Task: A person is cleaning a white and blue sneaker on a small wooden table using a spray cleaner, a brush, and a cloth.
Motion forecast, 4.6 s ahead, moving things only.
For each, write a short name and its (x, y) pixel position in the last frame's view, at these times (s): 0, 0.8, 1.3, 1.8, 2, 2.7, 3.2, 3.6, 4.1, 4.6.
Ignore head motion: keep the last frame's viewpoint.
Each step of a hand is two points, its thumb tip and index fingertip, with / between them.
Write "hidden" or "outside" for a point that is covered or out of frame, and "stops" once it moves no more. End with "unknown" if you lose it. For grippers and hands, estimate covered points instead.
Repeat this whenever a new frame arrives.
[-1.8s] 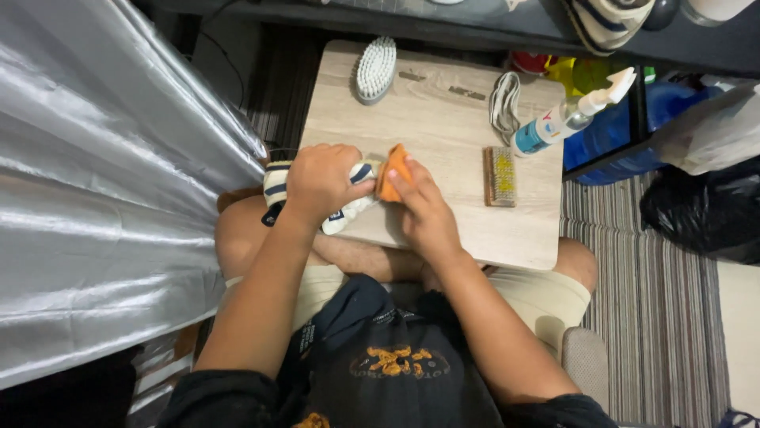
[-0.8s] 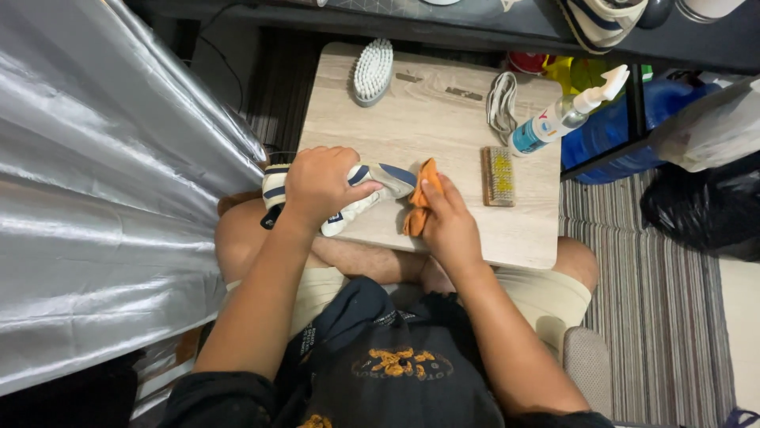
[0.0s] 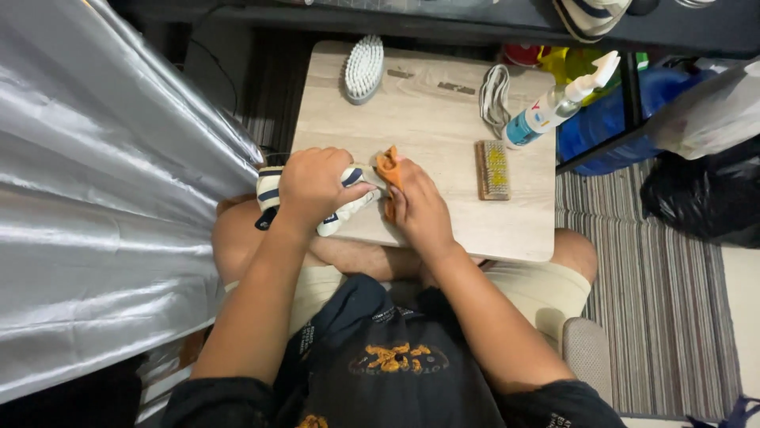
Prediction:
white and blue sneaker: (332, 196) (220, 228) (223, 252) (373, 237) (389, 256) (355, 253) (353, 244) (345, 240) (347, 230) (359, 224)
orange cloth: (388, 176) (332, 166) (303, 180) (492, 215) (448, 217) (405, 224) (423, 196) (403, 214) (388, 187) (431, 214)
left hand: (372, 188)/(347, 169) (212, 212)/(190, 202) (214, 260)/(202, 224) (373, 208)/(365, 204) (401, 230)/(385, 217) (387, 236)/(360, 224) (397, 228)/(361, 211) (379, 218)/(357, 210) (380, 214)/(364, 201) (397, 205)/(368, 208)
right hand: (388, 184)/(395, 158) (327, 164)/(320, 143) (314, 148)/(300, 148) (540, 206)/(523, 183) (486, 233)/(483, 194) (407, 219)/(388, 207) (416, 210)/(409, 179) (408, 199)/(394, 195) (389, 202)/(385, 186) (431, 188)/(427, 178)

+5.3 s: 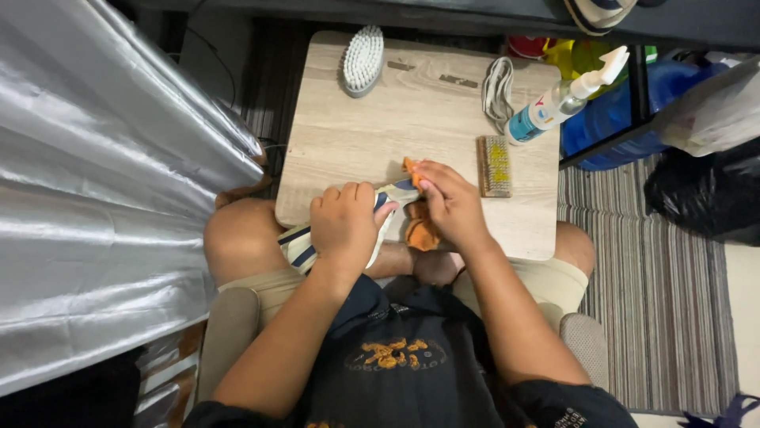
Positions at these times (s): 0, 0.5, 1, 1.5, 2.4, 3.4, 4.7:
white and blue sneaker: (354, 222) (351, 225) (355, 220) (348, 225) (346, 226) (343, 225) (376, 230)
orange cloth: (418, 208) (382, 176) (420, 203) (384, 179) (389, 195) (384, 188) (449, 206)
left hand: (395, 206)/(366, 206) (382, 203)/(359, 205) (394, 201)/(364, 205) (378, 219)/(365, 206) (387, 211)/(366, 208) (382, 213)/(364, 205) (374, 206)/(374, 186)
right hand: (421, 180)/(411, 171) (376, 188)/(372, 179) (427, 172)/(417, 170) (381, 173)/(377, 173) (388, 180)/(382, 179) (387, 176)/(383, 174) (399, 238)/(411, 190)

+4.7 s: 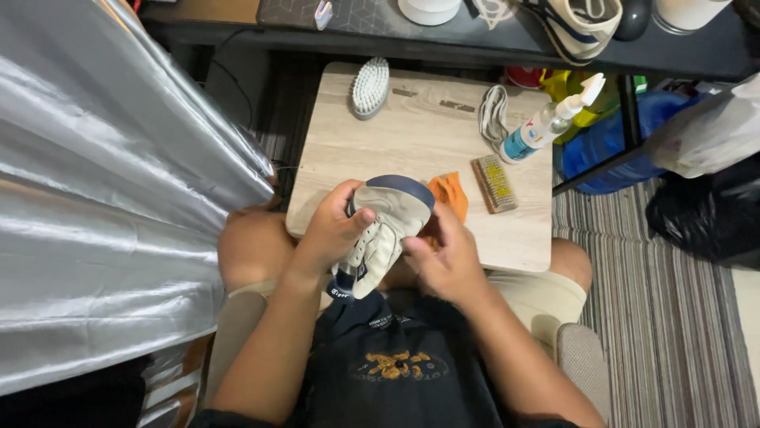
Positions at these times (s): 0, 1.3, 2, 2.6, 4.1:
white and blue sneaker: (380, 232) (350, 210) (338, 238) (349, 212) (335, 219)
orange cloth: (446, 200) (446, 200) (420, 138) (438, 103) (438, 103)
spray cleaner bottle: (543, 126) (543, 126) (543, 126) (543, 126) (417, 265)
left hand: (379, 210)/(378, 194) (381, 241)/(351, 139) (375, 256)/(348, 173) (361, 240)/(358, 162) (359, 236)/(372, 193)
right hand: (401, 238)/(412, 196) (530, 127)/(590, 110) (436, 164)/(441, 136) (534, 138)/(578, 128) (395, 232)/(387, 221)

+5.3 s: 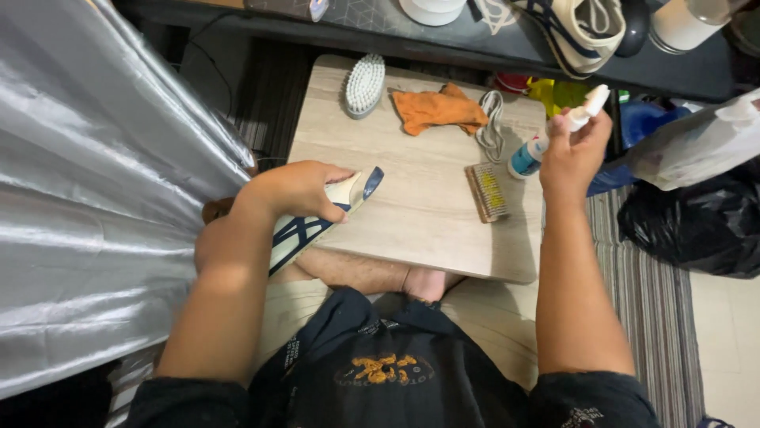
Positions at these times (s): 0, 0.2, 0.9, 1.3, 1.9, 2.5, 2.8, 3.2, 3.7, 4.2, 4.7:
wooden brush with yellow bristles: (486, 191) (486, 191) (474, 194) (402, 193) (406, 185) (389, 203) (362, 220) (406, 186) (368, 224) (418, 188) (366, 224)
left hand: (351, 220)/(357, 178) (353, 222)/(351, 180) (361, 223)/(359, 188) (364, 226)/(362, 194) (365, 227)/(359, 199) (361, 228)/(357, 203) (360, 229)/(357, 204) (363, 226)/(359, 195) (360, 228)/(363, 199) (366, 231)/(363, 201) (365, 224)/(361, 198)
right hand: (561, 116)/(588, 106) (562, 129)/(591, 116) (472, 217)/(506, 183) (400, 205)/(395, 177) (407, 187)/(398, 161) (376, 219)/(386, 176) (339, 248)/(344, 198) (396, 196)/(403, 162) (346, 253)/(350, 205) (413, 195)/(419, 166) (347, 255)/(348, 205)

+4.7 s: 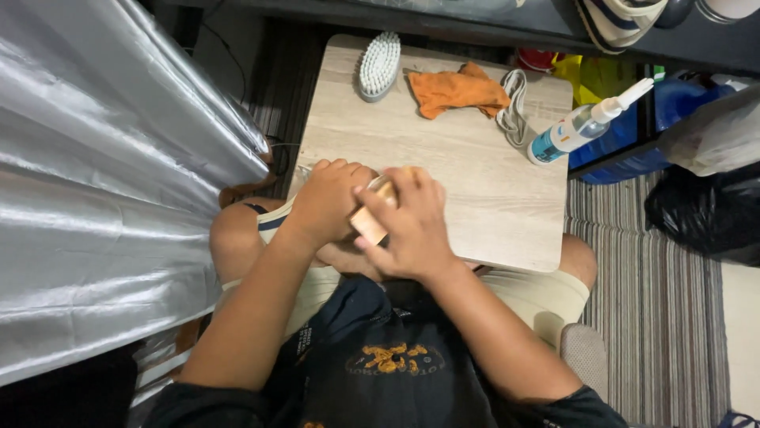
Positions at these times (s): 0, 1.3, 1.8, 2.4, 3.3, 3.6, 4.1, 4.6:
white and blue sneaker: (325, 208) (328, 209) (332, 205) (331, 209) (359, 192) (360, 192) (367, 195) (354, 197)
wooden brush with yellow bristles: (375, 212) (396, 195) (413, 180) (402, 190) (451, 194) (446, 191) (473, 185) (425, 200)
left hand: (375, 211)/(371, 185) (372, 221)/(369, 189) (375, 220)/(373, 181) (373, 222)/(369, 186) (411, 208)/(419, 185) (414, 209)/(418, 186) (419, 212)/(419, 182) (410, 220)/(411, 192)
right hand: (355, 243)/(357, 192) (375, 217)/(380, 173) (404, 190)/(410, 149) (380, 212)/(384, 168) (447, 199)/(455, 159) (432, 200)/(446, 160) (468, 190)/(482, 160) (395, 220)/(414, 170)

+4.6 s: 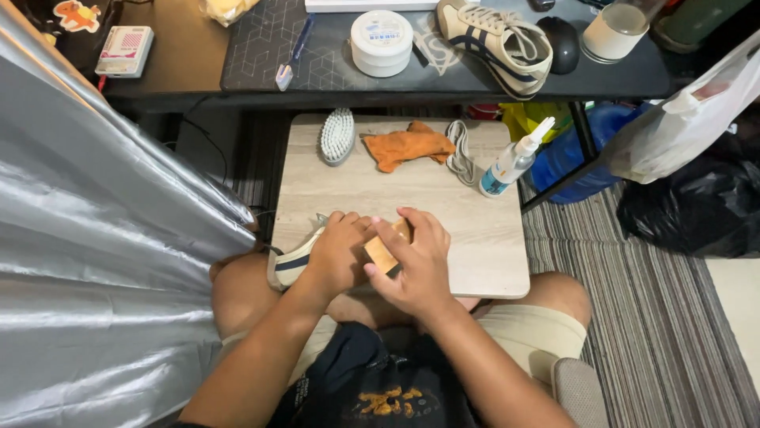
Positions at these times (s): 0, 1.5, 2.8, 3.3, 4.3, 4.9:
wooden brush with yellow bristles: (387, 246) (433, 220) (419, 224) (391, 243) (374, 261) (426, 221)
right hand: (363, 269)/(373, 221) (431, 226)/(433, 200) (415, 230)/(412, 201) (374, 266)/(377, 222) (353, 287)/(353, 237) (421, 224)/(420, 199)

